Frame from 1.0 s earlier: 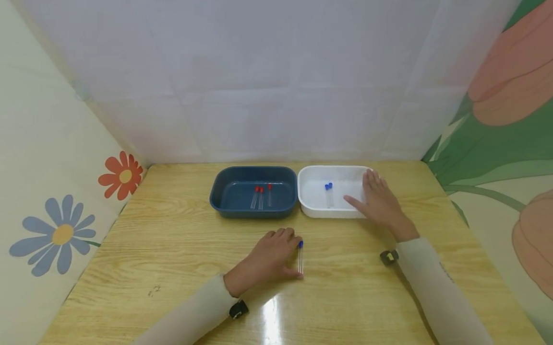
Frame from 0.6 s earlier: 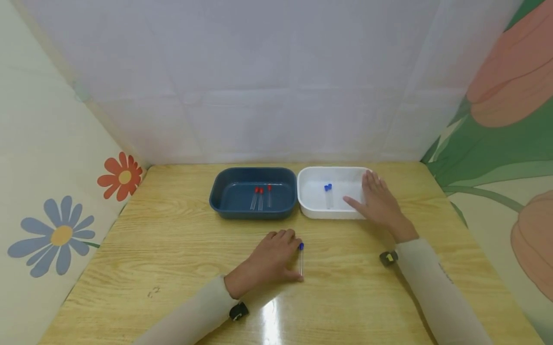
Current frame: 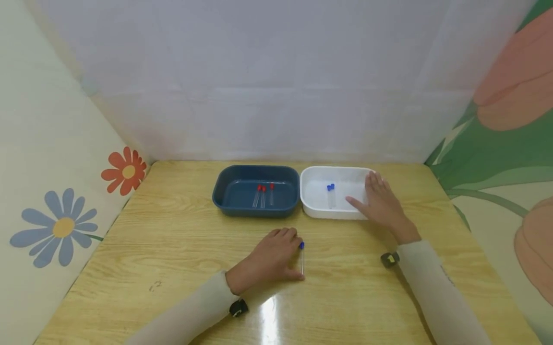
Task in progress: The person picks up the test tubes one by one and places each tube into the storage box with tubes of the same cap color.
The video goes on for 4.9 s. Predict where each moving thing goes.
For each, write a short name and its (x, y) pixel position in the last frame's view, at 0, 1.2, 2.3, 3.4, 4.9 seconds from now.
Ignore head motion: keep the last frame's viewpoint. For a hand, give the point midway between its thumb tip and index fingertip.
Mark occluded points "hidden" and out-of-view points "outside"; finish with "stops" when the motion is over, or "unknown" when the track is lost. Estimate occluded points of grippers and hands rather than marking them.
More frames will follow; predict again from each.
clear test tube with blue cap: (302, 260) (303, 255) (308, 239) (313, 218) (317, 200)
left hand: (293, 260) (294, 254) (298, 236) (303, 217) (308, 200)

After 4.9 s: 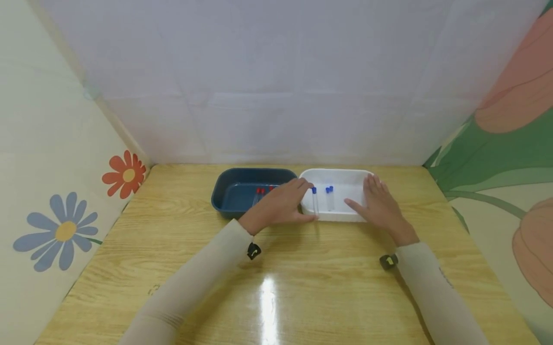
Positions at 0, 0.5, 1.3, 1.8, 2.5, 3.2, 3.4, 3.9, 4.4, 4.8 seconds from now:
clear test tube with blue cap: (315, 202) (317, 197) (321, 192) (322, 192) (323, 194) stops
left hand: (307, 202) (308, 198) (311, 192) (313, 192) (314, 193) stops

